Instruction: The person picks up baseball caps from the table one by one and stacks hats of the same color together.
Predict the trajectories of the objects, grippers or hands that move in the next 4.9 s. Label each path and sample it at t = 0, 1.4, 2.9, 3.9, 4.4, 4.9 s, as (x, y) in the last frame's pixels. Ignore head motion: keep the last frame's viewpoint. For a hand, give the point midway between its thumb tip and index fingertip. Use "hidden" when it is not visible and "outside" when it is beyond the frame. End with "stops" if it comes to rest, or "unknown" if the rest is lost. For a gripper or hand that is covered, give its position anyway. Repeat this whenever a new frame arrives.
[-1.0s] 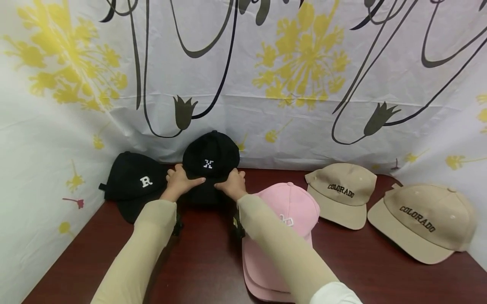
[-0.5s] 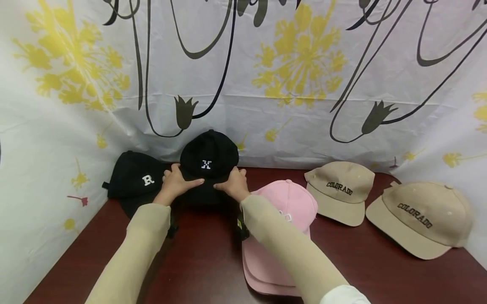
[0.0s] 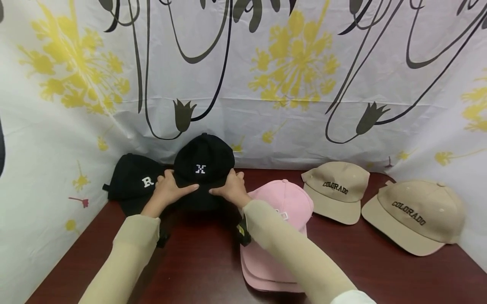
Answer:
black cap with X logo: (202, 170) (196, 205) (191, 237) (192, 238) stops
left hand: (188, 178) (179, 212) (172, 243) (171, 245) (168, 236) (159, 220)
right hand: (226, 178) (223, 212) (222, 247) (221, 248) (224, 240) (222, 223)

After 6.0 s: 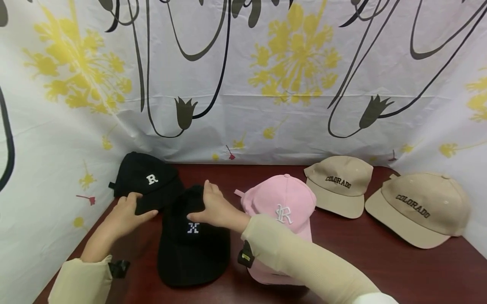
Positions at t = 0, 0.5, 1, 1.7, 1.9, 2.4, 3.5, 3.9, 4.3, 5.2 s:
black cap with R logo: (147, 182) (147, 182) (147, 182) (147, 182) (147, 182) (147, 182) (143, 182) (144, 181) (144, 181) (135, 177)
left hand: (153, 205) (152, 198) (152, 193) (145, 194) (142, 195) (133, 202) (133, 202) (140, 199) (135, 197) (125, 193)
right hand: (202, 197) (196, 186) (186, 180) (174, 176) (170, 176) (159, 184) (167, 195) (170, 193) (170, 191) (166, 179)

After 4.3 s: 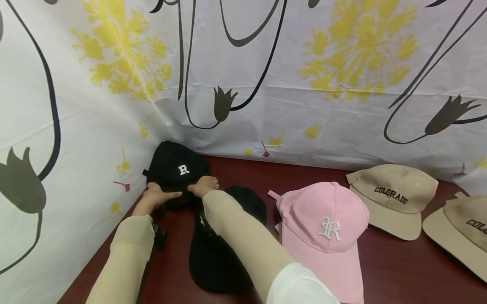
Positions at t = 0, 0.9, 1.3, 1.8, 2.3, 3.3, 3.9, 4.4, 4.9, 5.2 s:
black cap with R logo: (177, 172) (169, 169) (165, 164) (178, 156) (196, 150) (231, 182) (237, 202) (234, 220) (233, 229) (232, 231)
left hand: (168, 189) (160, 185) (156, 181) (166, 172) (182, 167) (210, 194) (214, 212) (212, 228) (210, 235) (210, 237)
right hand: (202, 185) (200, 173) (196, 166) (209, 159) (227, 155) (260, 201) (267, 227) (266, 244) (263, 254) (263, 255)

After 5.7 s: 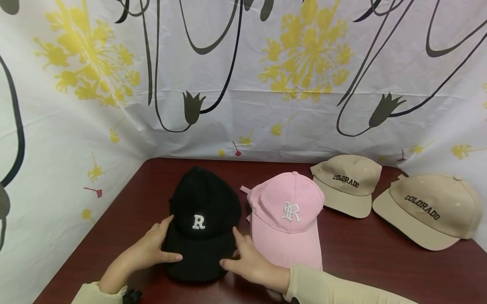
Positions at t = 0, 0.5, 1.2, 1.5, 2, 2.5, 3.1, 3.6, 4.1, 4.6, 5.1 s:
left hand: (182, 236) (183, 237) (183, 233) (188, 225) (203, 218) (222, 209) (248, 207) (270, 206) (286, 207) (304, 211) (321, 211)
right hand: (231, 244) (232, 244) (234, 242) (236, 238) (244, 225) (254, 215) (277, 207) (298, 208) (318, 211) (336, 215) (351, 220)

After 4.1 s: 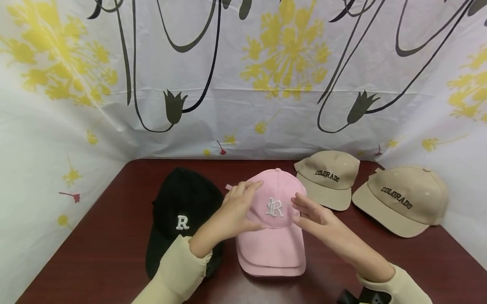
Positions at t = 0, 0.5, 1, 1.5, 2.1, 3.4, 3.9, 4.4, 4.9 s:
left hand: (269, 204) (286, 207) (302, 206) (321, 205) (344, 197) (328, 182) (322, 186) (318, 185) (317, 184)
right hand: (299, 206) (315, 209) (330, 213) (347, 214) (372, 204) (355, 184) (350, 189) (351, 190) (355, 189)

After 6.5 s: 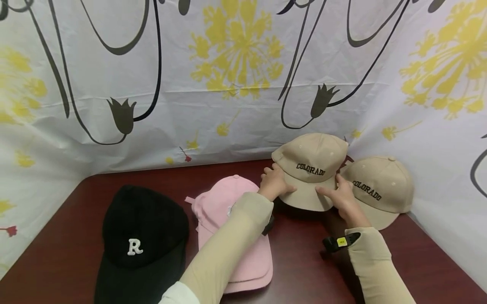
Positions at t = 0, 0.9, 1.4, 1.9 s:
beige Colorado cap: (310, 170) (324, 180) (319, 207) (312, 217)
left hand: (290, 177) (300, 186) (297, 219) unknown
right hand: (330, 178) (345, 186) (341, 208) (332, 218)

